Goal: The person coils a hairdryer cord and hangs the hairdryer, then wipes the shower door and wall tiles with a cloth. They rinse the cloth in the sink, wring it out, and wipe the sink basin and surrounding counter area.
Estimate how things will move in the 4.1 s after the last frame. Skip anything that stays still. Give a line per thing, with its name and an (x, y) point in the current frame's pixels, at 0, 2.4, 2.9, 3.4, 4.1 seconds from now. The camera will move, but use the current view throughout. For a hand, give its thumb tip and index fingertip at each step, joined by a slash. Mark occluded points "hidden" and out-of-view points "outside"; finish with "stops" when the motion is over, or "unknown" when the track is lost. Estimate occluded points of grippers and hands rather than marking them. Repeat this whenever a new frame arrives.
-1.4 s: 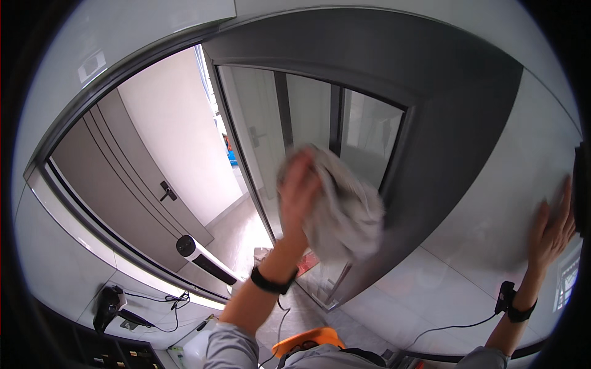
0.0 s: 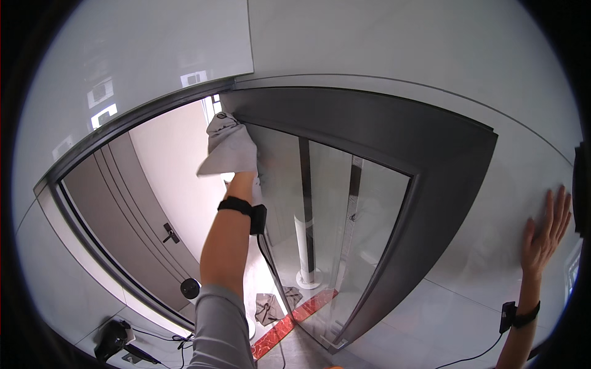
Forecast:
gray cleaning cloth: (229, 148) (301, 293) (298, 289) (321, 257) (355, 355)
left hand: (240, 129)/(233, 126) (329, 285)/(305, 274) (299, 274)/(294, 274) (350, 269)/(333, 240) (369, 346)/(374, 333)
right hand: (538, 214)/(550, 190) (550, 209)/(568, 193) unknown

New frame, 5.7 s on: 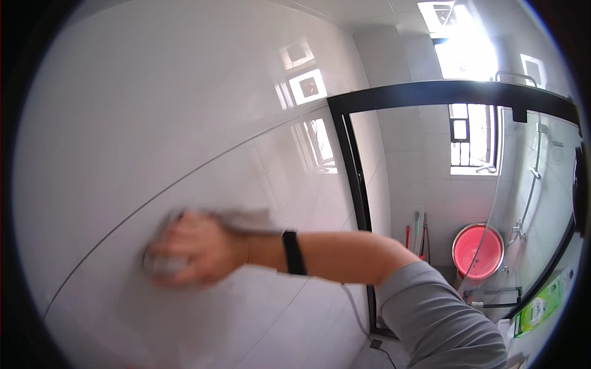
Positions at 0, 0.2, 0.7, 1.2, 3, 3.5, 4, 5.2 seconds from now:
gray cleaning cloth: (171, 254) (300, 98) (155, 345) (341, 154) (337, 200) (321, 145) (350, 271) (327, 225)
left hand: outside/(129, 367) outside/(138, 368) (165, 363)/(140, 364) outside unknown
right hand: (187, 280)/(161, 281) (288, 88)/(298, 76) outside (334, 156)/(349, 147) (337, 192)/(348, 176) (316, 111)/(325, 96) (355, 241)/(362, 237) (322, 228)/(335, 214)

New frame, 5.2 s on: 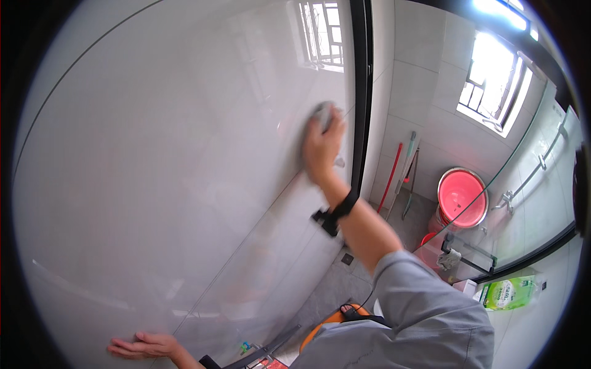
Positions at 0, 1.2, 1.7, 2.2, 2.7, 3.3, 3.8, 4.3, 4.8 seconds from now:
gray cleaning cloth: (319, 120) (308, 146) (289, 137) (227, 111) (522, 132) (536, 47) stops
left hand: (135, 332)/(113, 335) (134, 329)/(112, 333) (128, 328)/(108, 336) (372, 292)/(376, 283) (311, 290)/(309, 293) (377, 265)/(376, 266) (361, 268)/(356, 262) (415, 287)/(416, 286) (439, 258)/(441, 254)

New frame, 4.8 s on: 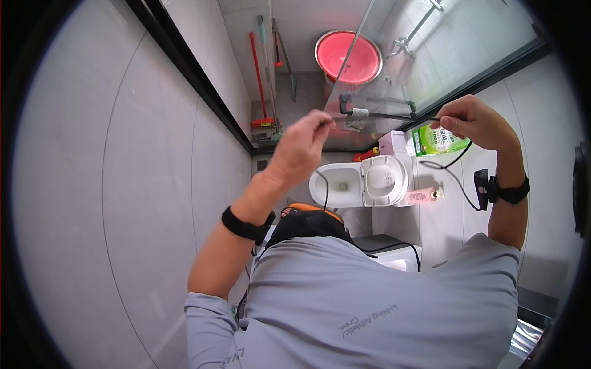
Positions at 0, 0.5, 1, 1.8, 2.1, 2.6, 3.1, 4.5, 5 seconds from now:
left hand: (328, 128)/(329, 122) (253, 159)/(261, 142) (284, 254)/(278, 255) (282, 237)/(286, 235) (288, 236)/(287, 233) (275, 221)/(280, 234) (242, 199)/(239, 189) (52, 209)/(26, 206) unknown
right hand: (439, 125)/(435, 128) (334, 200)/(292, 166) (320, 218)/(320, 219) (317, 242)/(312, 232) (298, 239)/(302, 226) (301, 230)/(297, 217) outside unknown

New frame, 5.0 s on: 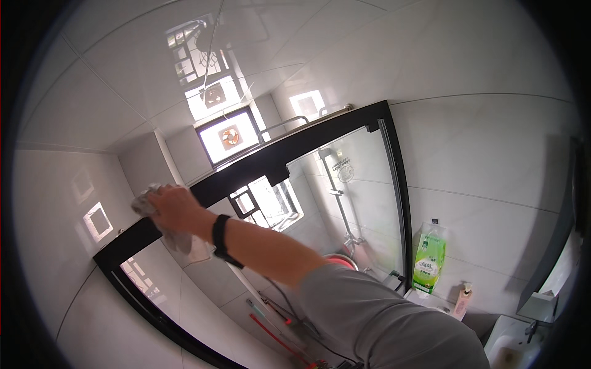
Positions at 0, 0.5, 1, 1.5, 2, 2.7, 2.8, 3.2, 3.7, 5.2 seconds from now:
gray cleaning cloth: (159, 214) (301, 138) (115, 249) (194, 204) (270, 161) (359, 120) (369, 116) (331, 122) (357, 118) (371, 100)
right hand: (155, 215)/(153, 198) (289, 123)/(299, 119) (105, 243)/(112, 231) (176, 193)/(185, 180) (256, 146)/(262, 132) (351, 103)/(354, 99) (360, 100)/(365, 97) (324, 115)/(331, 112) (351, 107)/(356, 104) (374, 95)/(380, 95)

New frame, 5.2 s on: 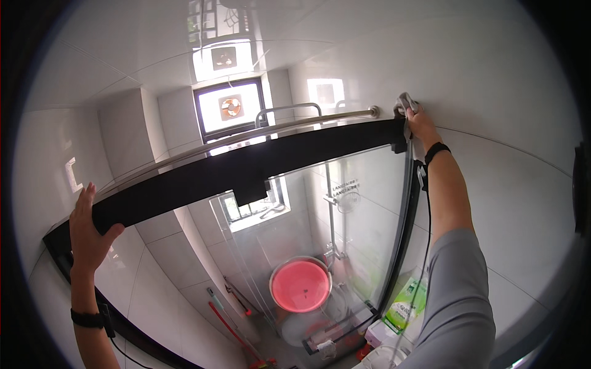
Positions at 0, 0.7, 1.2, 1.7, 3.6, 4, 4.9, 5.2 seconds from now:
gray cleaning cloth: (404, 111) (199, 151) (64, 228) (53, 221) outside outside outside outside
left hand: (119, 225)/(91, 185) (118, 217)/(92, 177) (104, 309)/(82, 286) (92, 333)/(75, 315) unknown
right hand: (410, 106)/(416, 108) (194, 150)/(207, 149) (56, 227)/(62, 217) (54, 247)/(50, 242) outside unknown

